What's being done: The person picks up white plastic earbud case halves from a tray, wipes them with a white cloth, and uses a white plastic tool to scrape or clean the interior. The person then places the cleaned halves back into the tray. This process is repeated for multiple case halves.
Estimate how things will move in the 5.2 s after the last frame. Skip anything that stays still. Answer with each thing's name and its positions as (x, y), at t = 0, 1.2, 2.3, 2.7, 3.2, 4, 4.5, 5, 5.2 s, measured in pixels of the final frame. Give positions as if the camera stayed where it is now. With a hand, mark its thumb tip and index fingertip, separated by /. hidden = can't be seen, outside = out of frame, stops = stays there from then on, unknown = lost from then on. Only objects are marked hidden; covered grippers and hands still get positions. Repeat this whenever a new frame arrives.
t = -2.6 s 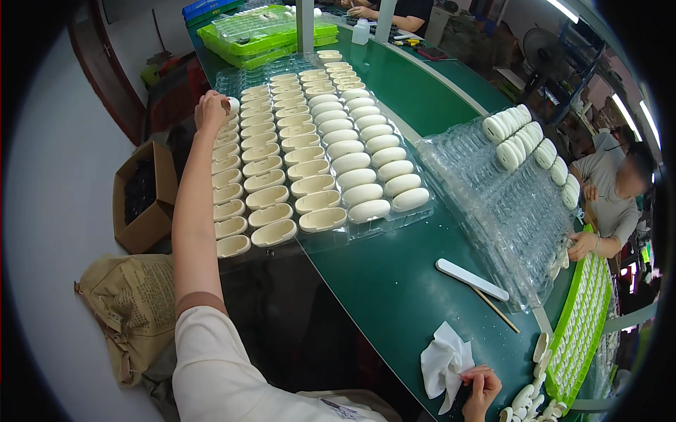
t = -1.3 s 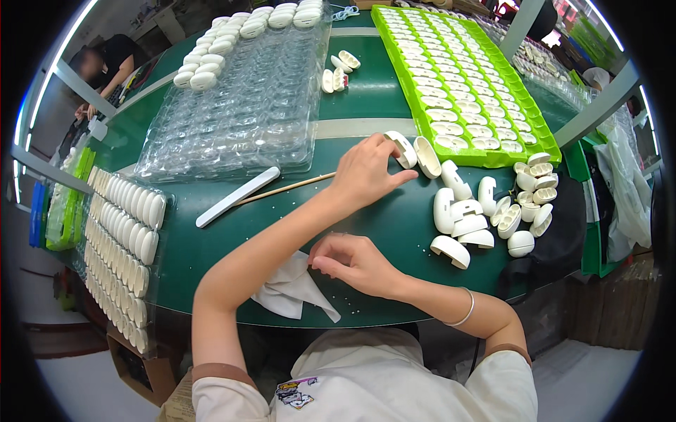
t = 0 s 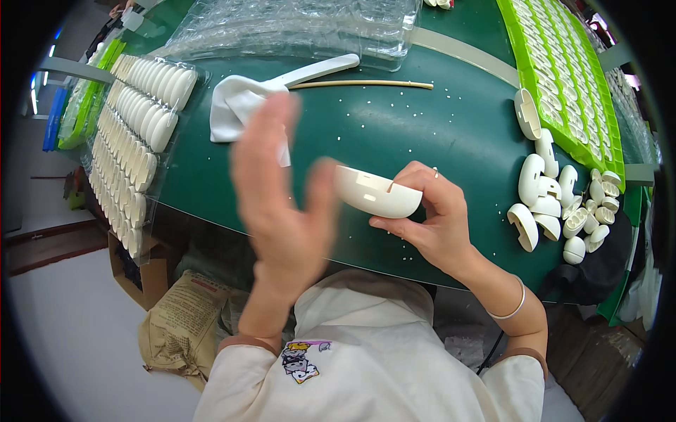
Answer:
white earbud case half: (377, 193) (372, 200) (403, 209) (397, 217) (371, 241) (361, 231) (388, 228) (170, 125) (95, 154)
left hand: (326, 154)/(299, 101) (367, 217)/(347, 174) (351, 212)/(399, 221) (339, 228)/(373, 234) (289, 229)/(337, 216) (336, 266)/(335, 206) (353, 243)/(377, 209) (168, 146)/(170, 136) (97, 162)/(95, 160)
right hand: (377, 220)/(389, 195) (381, 218)/(403, 185) (432, 178)/(412, 195) (460, 190)/(398, 190) (398, 265)/(398, 210) (383, 247)/(401, 206) (397, 254)/(416, 214) (538, 129)/(550, 108) (537, 132)/(544, 127)

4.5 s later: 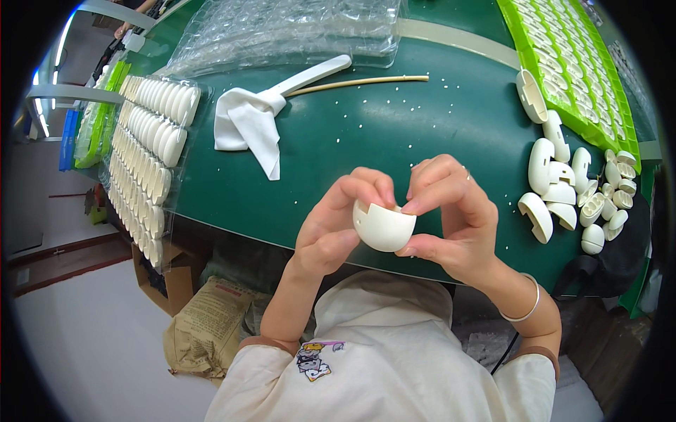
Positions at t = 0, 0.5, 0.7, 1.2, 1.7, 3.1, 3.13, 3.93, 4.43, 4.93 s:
white earbud case half: (383, 226) (180, 139) (113, 170) (112, 181) (113, 181) hidden hidden hidden hidden hidden
white earbud case half: (531, 97) (535, 104) (529, 94) (454, 50) (369, 104) (349, 148) (345, 157) (353, 200) (366, 194) (349, 198)
left hand: (351, 242)/(373, 207) (180, 159)/(181, 150) (115, 177)/(114, 176) (110, 189)/(109, 184) (111, 179)/(112, 183) (245, 182)/(218, 130) (274, 189)/(242, 128) (282, 175)/(325, 199) (332, 188)/(342, 161) (379, 227)/(355, 152)
right hand: (393, 251)/(408, 210) (543, 112)/(553, 89) (545, 116)/(551, 110) (473, 80)/(478, 74) (385, 121)/(394, 117) (378, 168)/(381, 156) (375, 176)/(378, 163) (370, 244)/(385, 204) (365, 232)/(385, 201) (361, 237)/(370, 177)

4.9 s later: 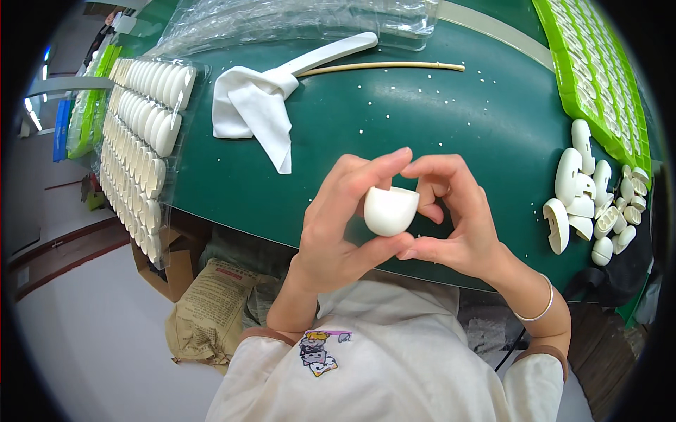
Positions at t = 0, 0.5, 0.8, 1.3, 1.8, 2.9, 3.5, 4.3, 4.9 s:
white earbud case half: (391, 210) (391, 214) (406, 214) (423, 207) (408, 195) (402, 227) (398, 207) (407, 217) (409, 216)
left hand: (418, 240)/(400, 155) (379, 249)/(371, 143) (369, 218)/(396, 143) (372, 196)/(413, 172) (327, 192)/(383, 200) (396, 248)/(380, 199) (389, 229)/(369, 213) (391, 229)/(371, 218) (394, 224)/(368, 214)
right hand: (395, 248)/(409, 181) (402, 252)/(431, 215) (404, 266)/(433, 225) (420, 241)/(438, 208) (451, 192)/(430, 190) (412, 233)/(436, 193) (434, 210)/(454, 165) (415, 243)/(440, 210) (414, 242)/(440, 205)

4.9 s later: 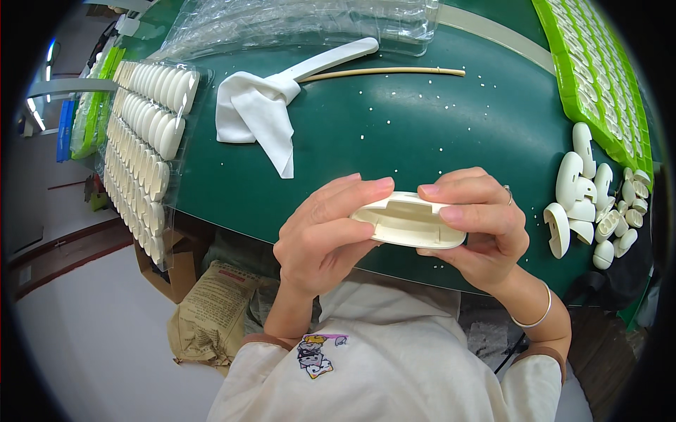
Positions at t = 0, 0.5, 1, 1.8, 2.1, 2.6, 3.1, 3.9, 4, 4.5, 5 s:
white earbud case half: (409, 222) (407, 219) (409, 214) (404, 207) (405, 207) (406, 196) (432, 144) (438, 121) (446, 126) (444, 118) (408, 112)
left hand: (394, 229)/(368, 220) (390, 225)/(372, 216) (389, 219)/(370, 213) (371, 211)/(369, 206) (372, 207)/(370, 204) (377, 196)/(377, 195) (372, 208)/(369, 209) (434, 137)/(429, 112) (440, 143)/(437, 116) (435, 134)/(435, 94) (420, 132)/(406, 102)
right hand: (414, 247)/(439, 211) (414, 242)/(434, 213) (414, 237)/(432, 205) (413, 223)/(413, 197) (414, 223)/(411, 198) (415, 219)/(412, 203) (441, 160)/(456, 129) (445, 122)/(451, 119) (455, 126)/(458, 125) (463, 114)/(464, 128) (438, 108)/(436, 120)

